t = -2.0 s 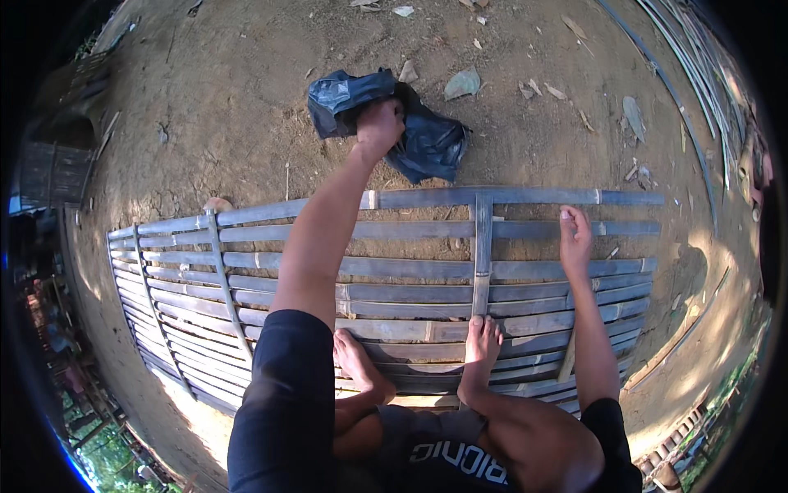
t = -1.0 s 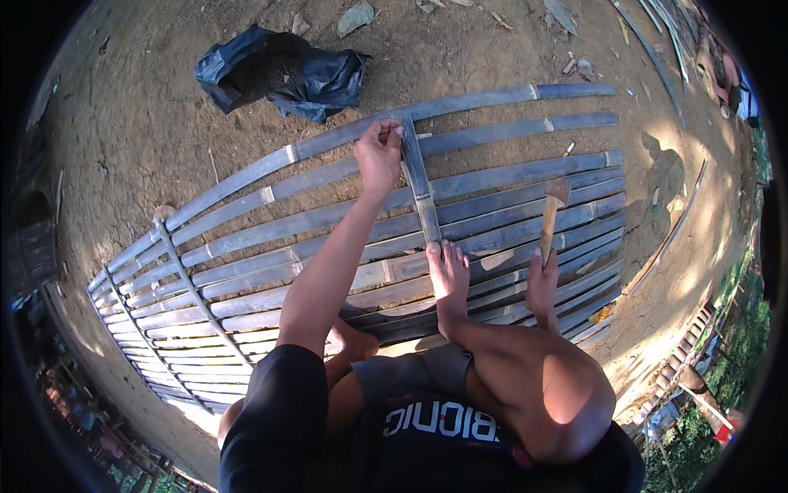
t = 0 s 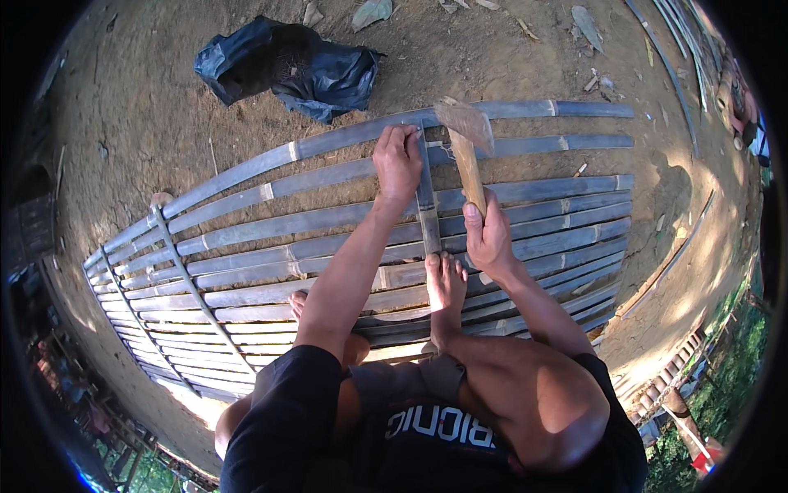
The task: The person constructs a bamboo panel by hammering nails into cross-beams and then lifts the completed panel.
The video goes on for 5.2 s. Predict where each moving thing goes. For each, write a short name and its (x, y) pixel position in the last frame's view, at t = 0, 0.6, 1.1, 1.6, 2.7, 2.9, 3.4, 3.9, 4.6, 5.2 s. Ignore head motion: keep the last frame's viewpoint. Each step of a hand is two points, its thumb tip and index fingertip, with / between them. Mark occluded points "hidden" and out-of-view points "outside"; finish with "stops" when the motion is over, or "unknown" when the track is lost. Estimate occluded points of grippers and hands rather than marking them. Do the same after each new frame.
hatchet with wooden handle: (469, 170) (478, 167) (451, 168) (461, 155) (476, 156) (486, 155) (473, 147) (557, 272) (545, 293) (545, 293)
long gray bamboo slat: (266, 191) (266, 191) (266, 191) (266, 191) (266, 191) (266, 191) (265, 174) (272, 187) (267, 198) (266, 199)
left hand: (413, 134)/(411, 132) (411, 135)/(410, 131) (412, 133)/(412, 131) (409, 134)/(408, 133) (410, 142)/(400, 132) (401, 148)/(368, 145) (402, 159)/(377, 150) (384, 170)/(371, 150) (388, 169)/(377, 152) (394, 174)/(382, 157)
right hand: (463, 204)/(468, 194) (467, 203)/(467, 198) (458, 201)/(464, 197) (458, 196)/(459, 192) (474, 192)/(470, 200) (487, 190)/(478, 204) (485, 193)/(485, 200) (543, 291)/(549, 290) (447, 157)/(459, 144) (454, 163)/(465, 153)

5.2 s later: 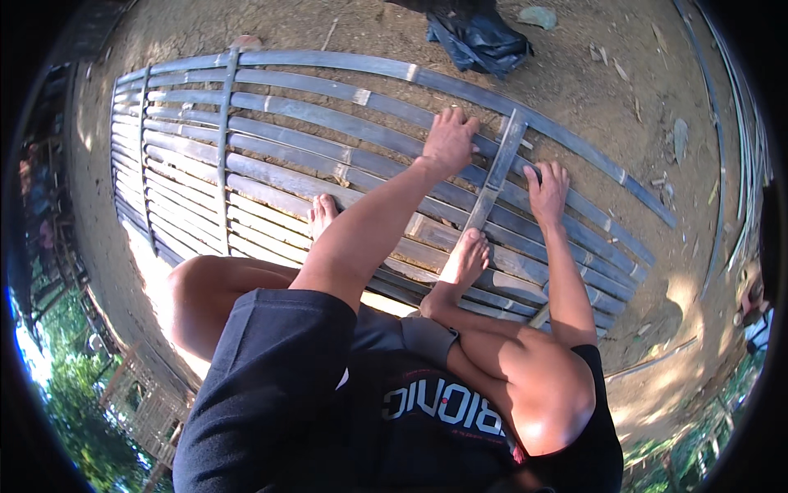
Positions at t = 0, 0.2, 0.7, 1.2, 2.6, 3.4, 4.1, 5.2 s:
long gray bamboo slat: (411, 73) (411, 73) (409, 74) (403, 82) (399, 89) (401, 86) (401, 87) (396, 97)
left hand: (472, 147)/(471, 127) (468, 148)/(468, 129) (469, 144)/(470, 126) (469, 146)/(468, 127) (486, 128)/(487, 110) unknown
right hand: (525, 168)/(536, 166) (520, 166)/(531, 165) (538, 120)/(553, 112) (522, 129)/(535, 129) (517, 139)/(531, 138) (519, 137)/(532, 134) (535, 120)/(543, 108) (525, 142)/(531, 123)

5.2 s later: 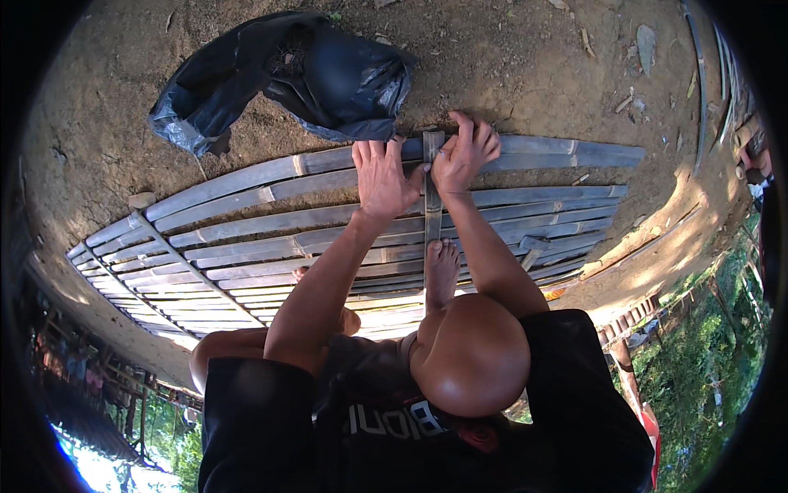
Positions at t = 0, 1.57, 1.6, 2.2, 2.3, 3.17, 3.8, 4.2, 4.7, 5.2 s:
left hand: (423, 169)/(399, 136) (425, 166)/(402, 133) (425, 167)/(402, 133) (398, 133)/(371, 127) (394, 134)/(368, 131) (396, 129)/(377, 132) (422, 165)/(384, 123) (428, 155)/(387, 120) (429, 150)/(391, 115) (419, 148)/(379, 113)
right hand: (455, 135)/(454, 112) (455, 129)/(454, 108) (454, 132)/(453, 111) (448, 130)/(447, 113) (447, 130)/(447, 113) (438, 156)/(447, 125) (434, 150)/(445, 117) (435, 145)/(447, 117) (439, 147)/(455, 115) (475, 371)/(469, 358)

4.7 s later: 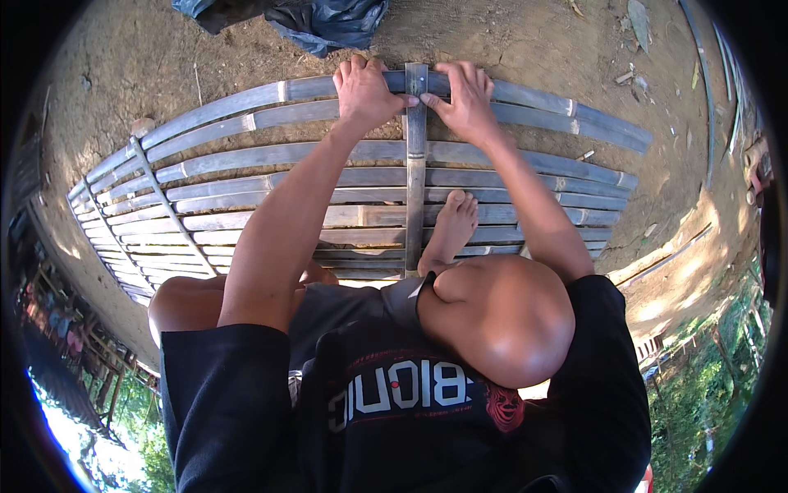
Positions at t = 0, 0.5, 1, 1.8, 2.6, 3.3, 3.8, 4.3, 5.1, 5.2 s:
hatchet with wooden handle: (529, 242) (529, 242) (493, 157) (480, 113) (453, 97) (466, 103) (493, 121) (467, 113) (541, 115) (522, 134)
right hand: (424, 96)/(441, 65) (444, 337)/(437, 316) (468, 232)/(473, 227) (465, 162)/(470, 156) (448, 143)/(455, 141) (460, 147)/(471, 147) (461, 157)/(468, 150) (462, 155)/(467, 158) (487, 161)/(476, 161) (469, 157)/(470, 156)

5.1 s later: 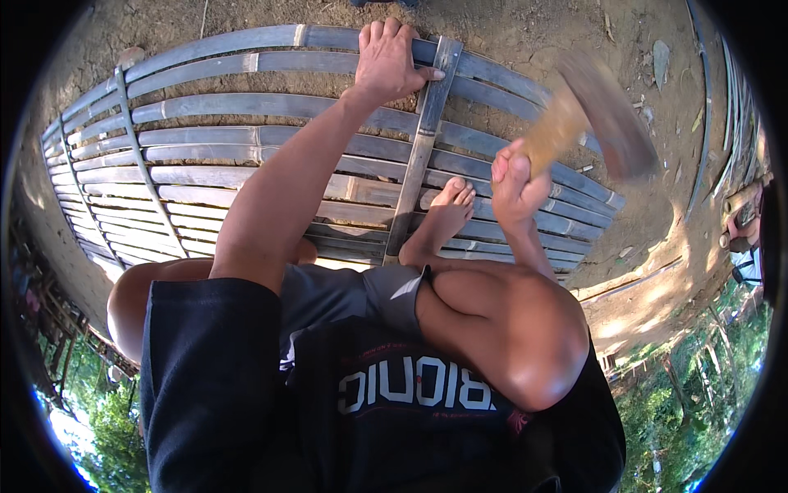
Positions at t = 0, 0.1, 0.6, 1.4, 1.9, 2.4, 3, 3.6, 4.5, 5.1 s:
hatchet with wooden handle: (560, 127) (537, 141) (495, 97) (524, 151) (506, 78) (472, 99) (491, 87) (538, 171) (511, 267) hidden
left hand: (440, 77)/(415, 37) (452, 75)/(426, 34) (448, 77)/(421, 35) (446, 75)/(422, 33) (441, 73)/(416, 33) (450, 74)/(426, 32) (451, 74)/(424, 32) (416, 71)/(409, 35) (405, 78)/(397, 53) (412, 86)/(401, 59)
right hand: (518, 154)/(502, 151) (495, 146)/(491, 146) (480, 130)/(484, 130) (485, 146)/(489, 141) (489, 120)/(484, 134) (472, 129)/(479, 142) (486, 124)/(492, 133) (514, 194)/(508, 198) (468, 105)/(487, 84) (473, 109)/(489, 91)

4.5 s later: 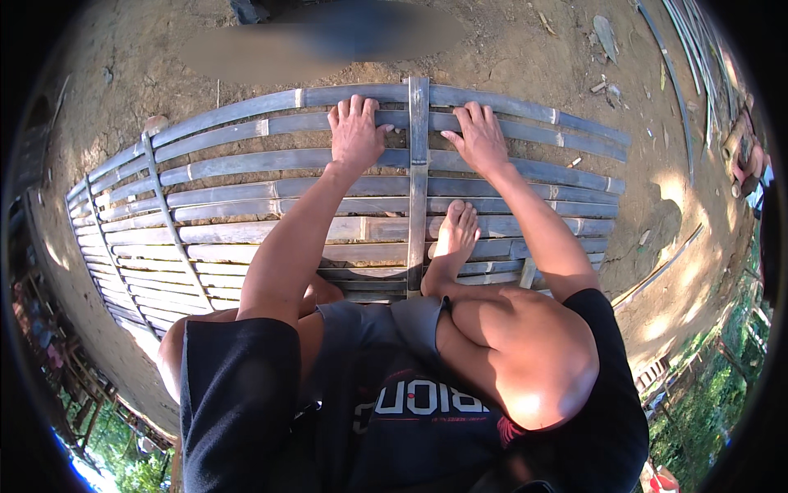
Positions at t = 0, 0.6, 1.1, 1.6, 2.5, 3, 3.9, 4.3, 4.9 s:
left hand: (387, 124)/(376, 104) (395, 129)/(380, 108) (391, 128)/(382, 108) (370, 114)/(367, 101) (319, 11)/(319, 5) (310, 3)/(304, 1) (302, 12)/(308, 7) (308, 8)/(310, 1) (304, 6)/outside

